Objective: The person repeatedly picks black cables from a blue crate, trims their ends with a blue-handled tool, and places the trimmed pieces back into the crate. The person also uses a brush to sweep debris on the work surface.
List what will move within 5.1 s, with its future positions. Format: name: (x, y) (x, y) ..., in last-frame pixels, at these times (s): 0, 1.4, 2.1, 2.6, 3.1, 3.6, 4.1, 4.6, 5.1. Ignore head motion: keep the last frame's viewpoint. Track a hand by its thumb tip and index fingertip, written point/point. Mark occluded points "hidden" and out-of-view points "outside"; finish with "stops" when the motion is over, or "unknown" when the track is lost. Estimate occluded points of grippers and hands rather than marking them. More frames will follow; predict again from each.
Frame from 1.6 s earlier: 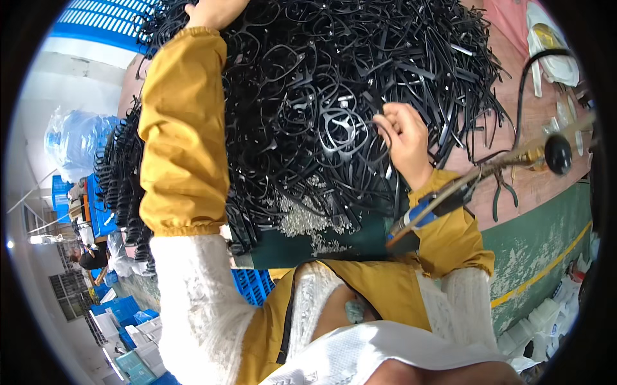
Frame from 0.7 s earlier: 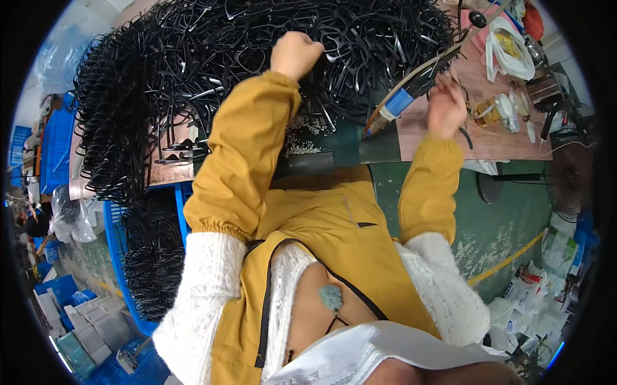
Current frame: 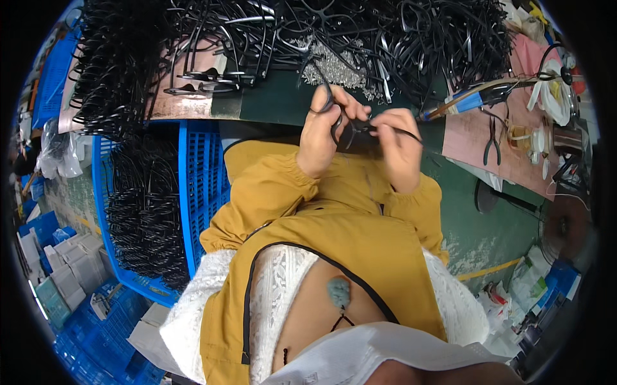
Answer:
blue and black electric screwdriver: (472, 99) (472, 99) (472, 99) (472, 99) (464, 100) (436, 81) (433, 116) (441, 96) (427, 93)
black eyeglass frame: (335, 116) (274, 138) (336, 170) (341, 169) (350, 156) (342, 175) (345, 179) (343, 179) (329, 168)
black eyeglass temple arm: (397, 130) (343, 153) (333, 217) (346, 219) (351, 235) (307, 226) (276, 182) (284, 209) (353, 228)
black eyeglass temple arm: hidden (264, 54) (382, 117) (372, 98) (368, 115) (340, 110) (328, 104) (323, 100) (390, 163)
left hand: (336, 109)/(344, 103) (271, 105)/(283, 105) (348, 146)/(367, 155) (349, 147)/(366, 152) (364, 117)/(367, 107) (354, 142)/(365, 145) (360, 144)/(362, 150) (352, 140)/(370, 149) (347, 154)/(358, 148)
right hand: (385, 124)/(378, 121) (287, 65)/(287, 61) (365, 122)/(367, 116) (356, 117)/(359, 116) (487, 99)/(477, 83) (458, 62)/(438, 55) (451, 120)/(426, 94) (463, 96)/(434, 75) (456, 87)/(425, 60)

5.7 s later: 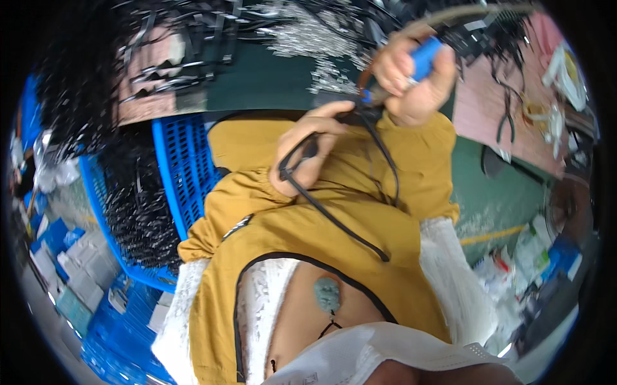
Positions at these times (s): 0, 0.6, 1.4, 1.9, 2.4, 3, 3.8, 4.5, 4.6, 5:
blue and black electric screwdriver: (424, 58) (423, 68) (476, 77) (468, 46) (487, 71) stops
black eyeglass frame: (307, 149) (311, 154) (185, 146) (155, 75) hidden hidden hidden hidden hidden hidden
black eyeglass frame: hidden hidden hidden hidden outside outside (292, 98) (298, 147) (298, 147) (267, 122)
black eyeglass temple arm: hidden hidden hidden hidden hidden (502, 84) (396, 98) (382, 91) (360, 101) (369, 94)
left hand: (335, 136)/(339, 132) (335, 140)/(338, 131) (188, 145)/(182, 138) (140, 84)/(127, 73) outside outside (297, 90)/(298, 79) (323, 148)/(297, 123) (323, 148)/(297, 124) (286, 121)/(264, 99)
right hand: (455, 51)/(414, 32) (430, 23)/(416, 12) (495, 55)/(476, 42) (462, 44)/(462, 34) (463, 43)/(464, 36) (462, 40)/(460, 30) (370, 97)/(369, 91) (337, 91)/(334, 86) (333, 96)/(330, 91) (341, 99)/(328, 77)

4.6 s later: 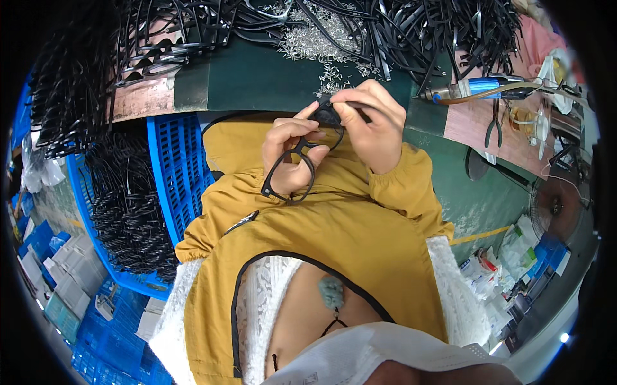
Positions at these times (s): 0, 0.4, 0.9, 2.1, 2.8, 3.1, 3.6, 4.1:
blue and black electric screwdriver: (484, 89) (484, 89) (484, 89) (484, 89) (438, 56) (451, 93) (449, 96) (451, 59)
black eyeglass frame: (303, 149) (274, 124) (265, 114) (319, 150) (325, 145) (336, 165) (335, 164) (308, 108)
black eyeglass temple arm: (364, 106) (373, 100) (341, 139) (300, 213) (284, 221) (261, 170) (265, 167) (370, 159)
black eyeglass temple arm: hidden hidden (356, 21) (339, 74) (283, 61) (313, 78) (311, 79) (254, 80)
left hand: (327, 151)/(302, 127) (292, 124)/(272, 101) (239, 81)/(277, 87) (332, 115)/(352, 110) (329, 118)/(348, 117) (350, 129)/(360, 131) (348, 129)/(363, 132) (317, 110)/(325, 83)
right hand: (339, 100)/(336, 96) (346, 104)/(335, 82) (370, 40)/(354, 22) (420, 115)/(423, 106) (463, 35)/(442, 20) (461, 94)/(448, 60) (434, 92)/(423, 81) (455, 27)/(435, 31)

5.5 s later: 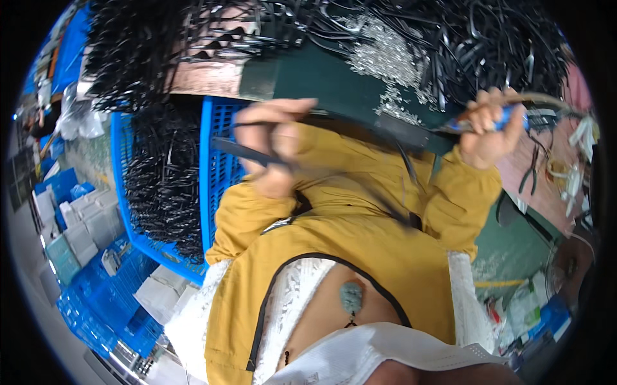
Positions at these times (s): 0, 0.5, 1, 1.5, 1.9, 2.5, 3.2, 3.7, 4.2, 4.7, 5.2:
blue and black electric screwdriver: (501, 117) (518, 127) (515, 124) (514, 120) (517, 119) (524, 112) (520, 122) stops
black eyeglass frame: (265, 154) (209, 46) hidden hidden hidden hidden hidden hidden hidden hidden hidden
dark-handled pliers: (531, 171) (531, 171) (531, 171) (531, 171) (531, 171) (531, 171) (531, 171) (531, 171) (542, 165) (535, 178) (535, 178)
left hand: (285, 125)/(285, 119) (189, 51)/(154, 42) (249, 63)/(248, 60) unknown
right hand: (523, 104)/(503, 91) (527, 117)/(520, 102) (519, 111)/(514, 98) (515, 109)/(513, 95) (515, 114)/(512, 100) (512, 96)/(508, 86) (553, 72)/(557, 71) (517, 74)/(522, 68) (533, 163)/(537, 167) (519, 117)/(519, 111) (553, 158)/(546, 153)

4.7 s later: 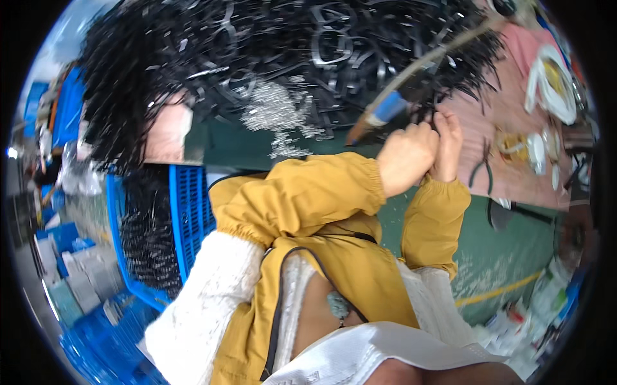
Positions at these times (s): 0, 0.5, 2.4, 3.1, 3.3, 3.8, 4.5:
black eyeglass frame: hidden (224, 34) (191, 47) (248, 182) (259, 166) (262, 188) (238, 179)
black eyeglass temple arm: hidden (447, 133) (368, 169) (326, 130) (317, 151) (350, 153) (292, 207)
left hand: (421, 150)/(422, 145) (228, 47)/(221, 48) (184, 52)/(178, 38) (244, 202)/(272, 147) (250, 150)/(264, 152) (284, 196)/(260, 174) (233, 157)/(244, 147)
right hand: (436, 114)/(436, 107) (481, 135)/(469, 134) (359, 159)/(352, 158) (307, 134)/(300, 140) (308, 141)/(297, 146) (315, 157)/(316, 154) (265, 124)/(266, 105)

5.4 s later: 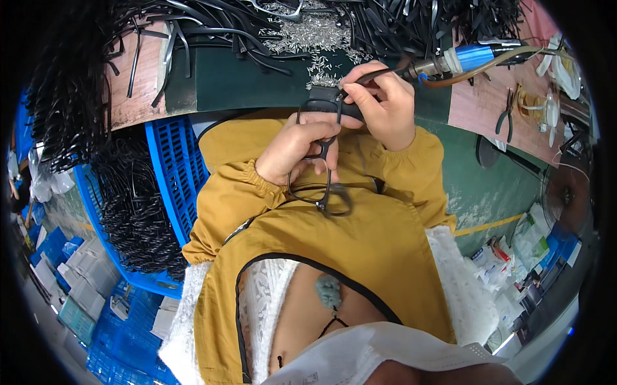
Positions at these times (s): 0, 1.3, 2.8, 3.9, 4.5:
blue and black electric screwdriver: (474, 58) (447, 51) (438, 41) (428, 82) (433, 34)
black eyeglass frame: (323, 149) (333, 161) (332, 159) (326, 162) (283, 118)
black eyeglass temple arm: (339, 200) (275, 166) (298, 159) (292, 159) hidden
black eyeglass temple arm: (374, 75) (293, 79) (294, 78) (295, 82) (218, 55)
left hand: (335, 124)/(357, 127) (339, 123)/(351, 123) (342, 124)/(353, 123) (337, 121)/(351, 122) (274, 109)/(308, 79)
right hand: (346, 87)/(348, 79) (485, 51)/(448, 25) (472, 25)/(444, 7) (439, 85)/(420, 57) (458, 3)/outside

